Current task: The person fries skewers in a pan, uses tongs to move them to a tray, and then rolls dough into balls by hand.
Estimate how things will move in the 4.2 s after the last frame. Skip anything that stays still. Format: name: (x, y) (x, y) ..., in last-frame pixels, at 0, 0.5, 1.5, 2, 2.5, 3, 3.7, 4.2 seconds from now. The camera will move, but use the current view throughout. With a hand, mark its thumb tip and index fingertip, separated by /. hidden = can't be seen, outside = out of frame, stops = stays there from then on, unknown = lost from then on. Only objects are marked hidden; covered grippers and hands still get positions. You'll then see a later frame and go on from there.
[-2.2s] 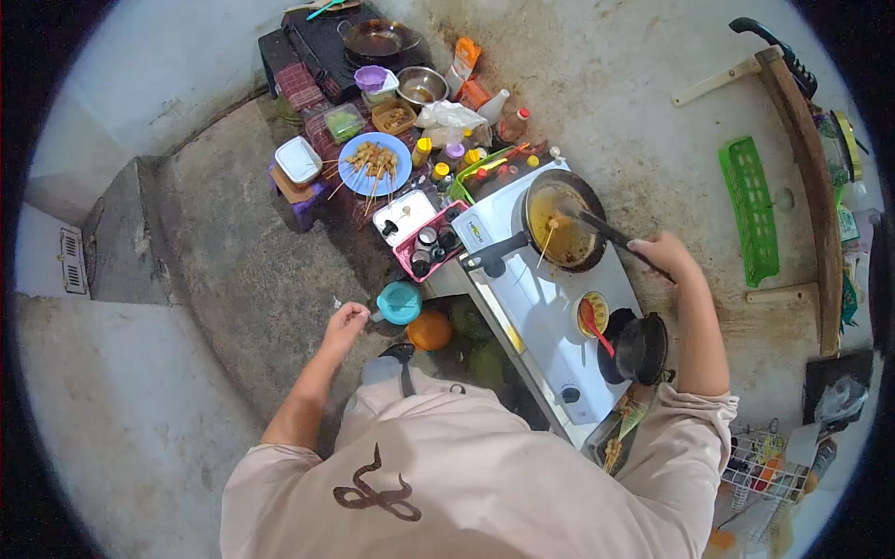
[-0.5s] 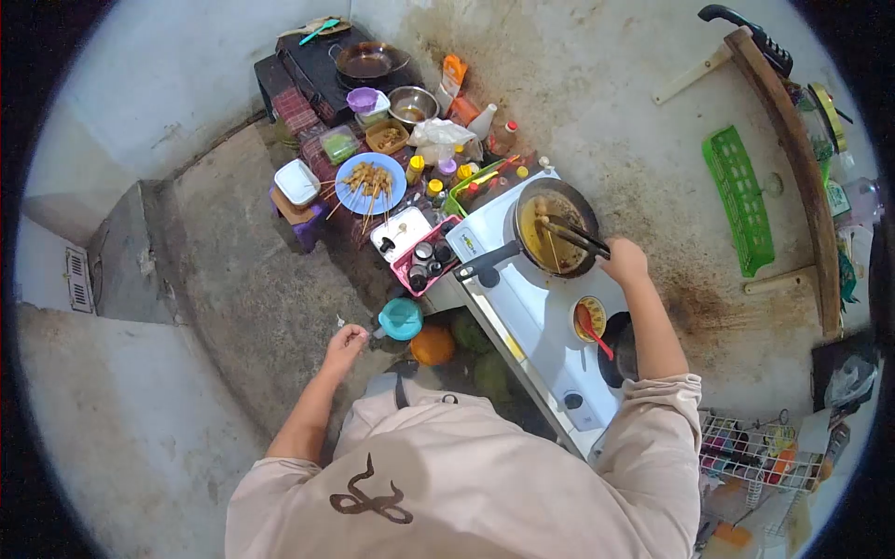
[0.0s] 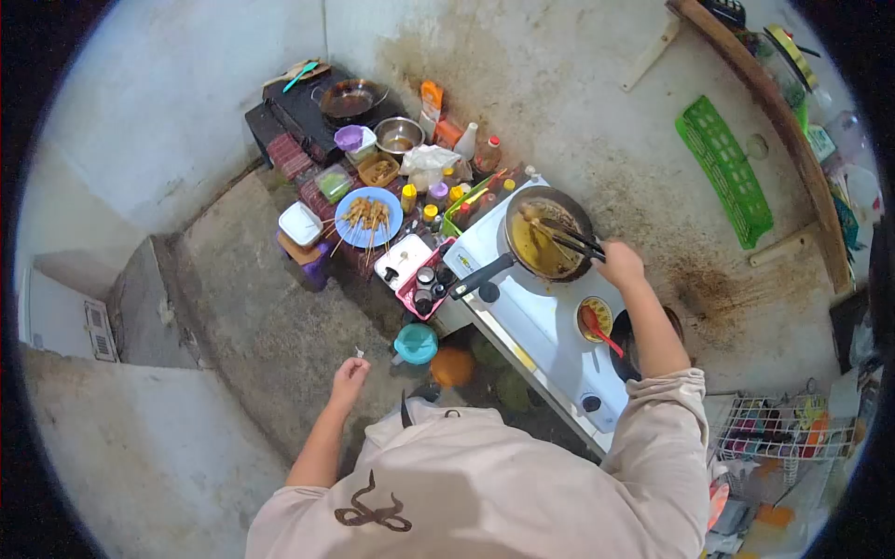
black and steel tongs: (569, 238) (601, 262) (595, 294) (574, 282) (572, 280) (567, 280) (569, 268) (580, 279)
browned meatball skewer: (543, 231) (557, 242) (569, 252) (560, 244) (560, 244) (560, 244) (543, 239) (543, 236)
left hand: (366, 365)/(367, 367) (379, 354)/(380, 354) (452, 334)/(450, 337) (432, 339)/(432, 339) (415, 336)/(415, 337) (413, 332)/(414, 333) (408, 336)/(409, 337) (406, 340)/(408, 341)
right hand: (596, 262)/(604, 252) (615, 291)/(626, 287) (594, 327)/(606, 327) (597, 308)/(597, 304) (603, 296)/(603, 290) (592, 306)/(601, 296) (586, 287)/(596, 295) (594, 301)/(604, 305)

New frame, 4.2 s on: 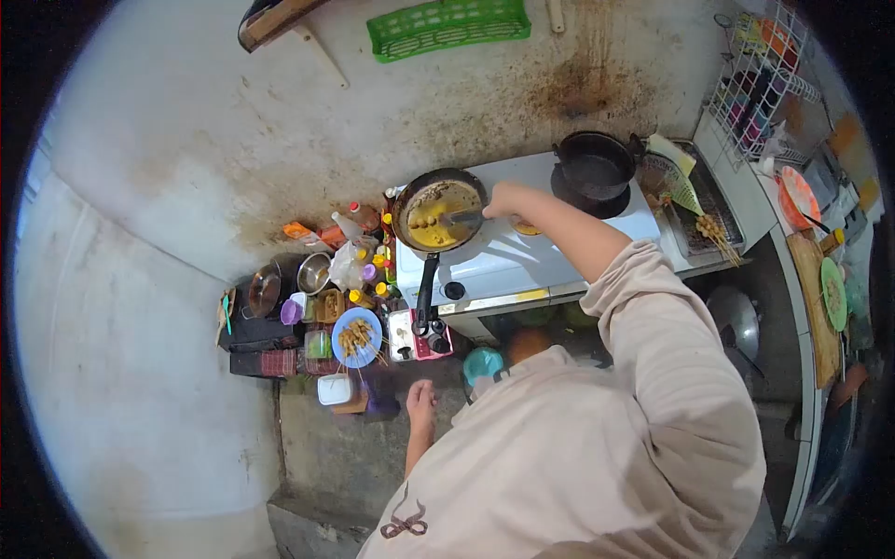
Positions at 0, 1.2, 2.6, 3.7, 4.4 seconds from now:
black and steel tongs: (466, 217) (469, 218) (722, 222) (713, 225) (713, 225)
left hand: (428, 383)/(431, 383) (474, 334)/(477, 336) (649, 282)/(652, 294) (721, 264)/(722, 261) (717, 265)/(717, 266)
right hand: (486, 217)/(501, 206) (505, 238)/(508, 232) (730, 227)/(745, 214) (833, 289)/(832, 304) (836, 307)/(835, 308)

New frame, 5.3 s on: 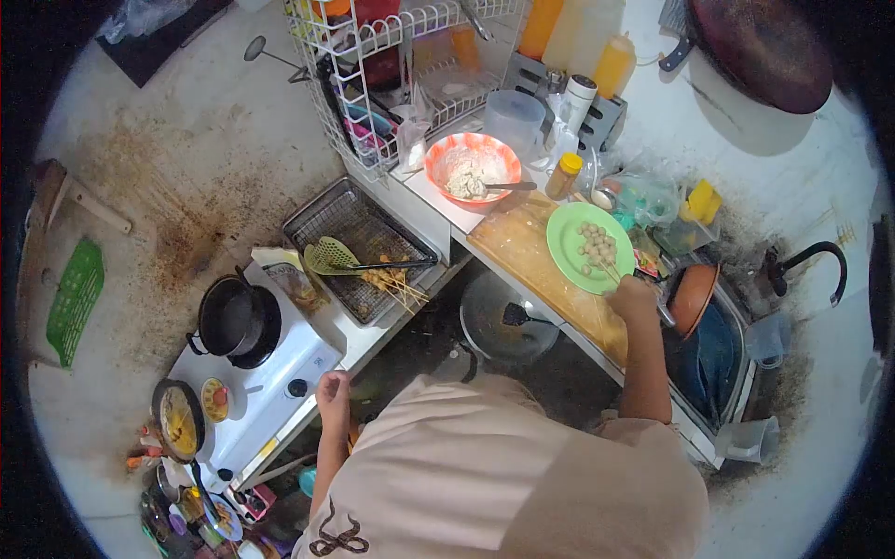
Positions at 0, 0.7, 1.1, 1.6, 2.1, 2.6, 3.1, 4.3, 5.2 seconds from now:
bunch of pale meatball skewers: (601, 254) (623, 240) (584, 218) (260, 411) (182, 435) (185, 439) (182, 430) stops
left hand: (347, 378)/(345, 378) (346, 378)/(344, 380) (336, 394)/(339, 393) (274, 461)/(278, 461) (269, 547)/(269, 545) (278, 555)/(276, 553) (276, 557)/(275, 554) (275, 557)/(274, 555) (331, 394)/(335, 397)
right hand: (617, 292)/(623, 289) (637, 273)/(633, 281) (597, 273)/(594, 284) (270, 420)/(277, 419) (179, 431)/(182, 428) (174, 432)/(176, 432) (164, 417)/(164, 411) (156, 433)/(156, 427) (626, 300)/(628, 294)

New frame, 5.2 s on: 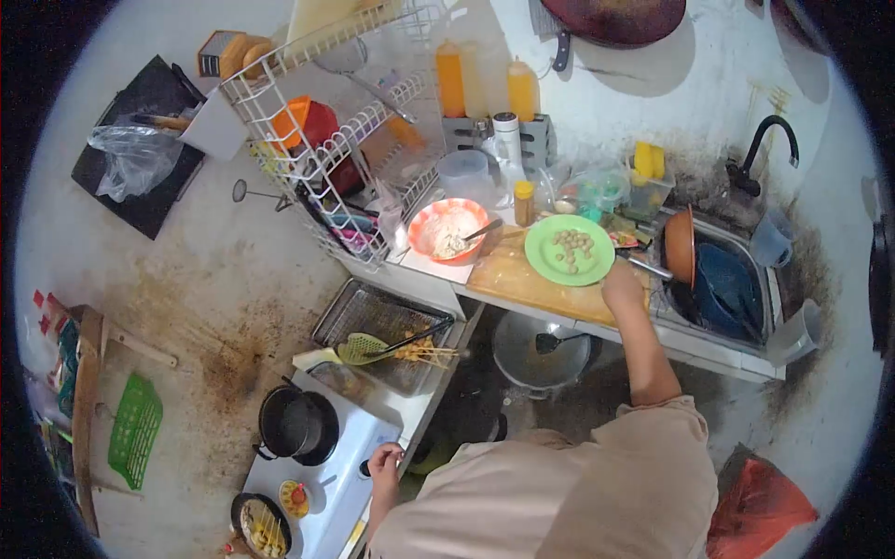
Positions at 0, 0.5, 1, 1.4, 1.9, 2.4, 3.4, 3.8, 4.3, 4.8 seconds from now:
black and steel tongs: (413, 338) (413, 338) (413, 338) (413, 338) (413, 338) (413, 338) (406, 342) (406, 347) (424, 310) (287, 469)
single pale meatball skewer: (589, 253) (599, 248) (536, 276) (305, 509) (270, 518) (263, 526) stops
left hand: (396, 453)/(399, 453) (404, 447)/(407, 445) (384, 500)/(390, 502) outside outside outside (362, 518)/(367, 517) (377, 517)/(379, 515) (368, 543)/(370, 541) outside
right hand: (614, 276)/(614, 271) (624, 272)/(621, 274) (528, 310)/(525, 313) (304, 524)/(304, 525) (266, 534)/(265, 534) (264, 541)/(264, 539) (416, 350)/(419, 324) (421, 344)/(418, 308) (432, 345)/(431, 318) (272, 512)/(253, 498)

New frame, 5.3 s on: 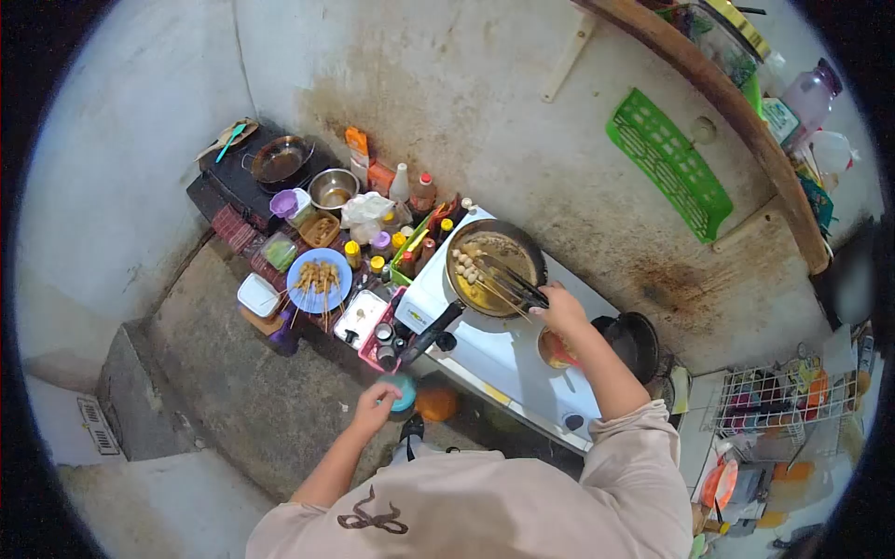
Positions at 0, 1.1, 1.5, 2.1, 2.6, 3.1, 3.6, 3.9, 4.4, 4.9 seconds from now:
black and steel tongs: (512, 284) (552, 294) (570, 320) (563, 319) (550, 306) (643, 395) (663, 497) (654, 487) (658, 485) (672, 482)
browned meatball skewer: (495, 246) (495, 246) (495, 246) (495, 246) (514, 254) (628, 308) (672, 464) (651, 454) stops
left hand: (393, 396)/(398, 396) (402, 394)/(406, 396) (463, 420)/(466, 420) (488, 424)/(492, 424) (473, 407)/(479, 407) (508, 404)/(509, 409) (583, 443)/(584, 446) (611, 464)/(612, 468) (642, 485)/(641, 486) (639, 475)/(639, 478)
right hand: (534, 311)/(540, 292) (569, 325)/(578, 310) (587, 356)/(591, 343) (573, 350)/(579, 342) (559, 334)/(565, 327) (648, 429)/(643, 415) (645, 519)/(644, 515) (640, 506)/(648, 504) (646, 505)/(657, 499) (662, 505)/(670, 499)

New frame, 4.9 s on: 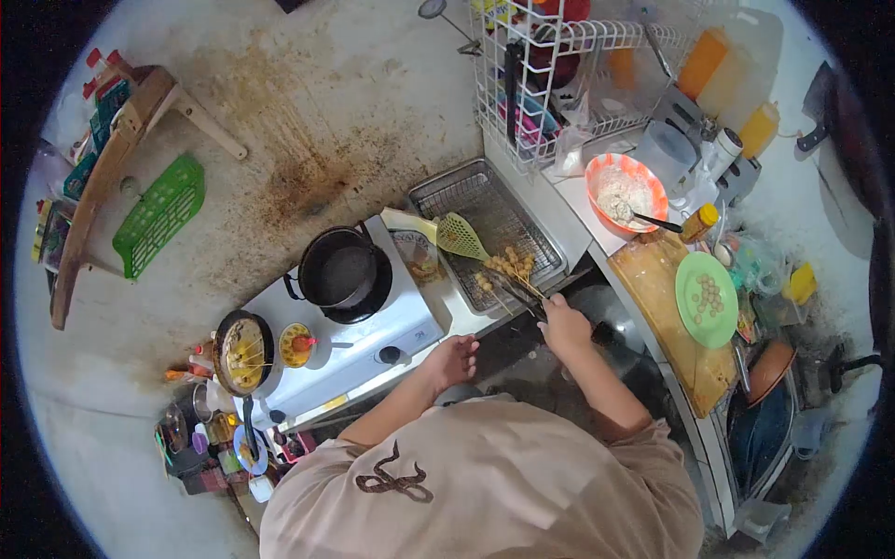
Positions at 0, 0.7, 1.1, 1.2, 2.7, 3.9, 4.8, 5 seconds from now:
black and steel tongs: (519, 295) (485, 283) (482, 285) (482, 287) (521, 268) (572, 284) (706, 326) (751, 362)
left hand: (465, 339)/(473, 339) (512, 314)/(518, 316) (502, 316)/(507, 315) (500, 313)/(508, 315) (455, 309)/(462, 315) (499, 284)/(502, 285) (478, 265)/(478, 274) (485, 269)/(485, 281)
right hand: (544, 326)/(549, 306) (523, 305)/(519, 292) (517, 313)/(512, 295) (519, 315)/(514, 298) (534, 297)/(551, 291) (568, 339)/(590, 322) (676, 402)/(689, 365) (726, 391)/(740, 390)

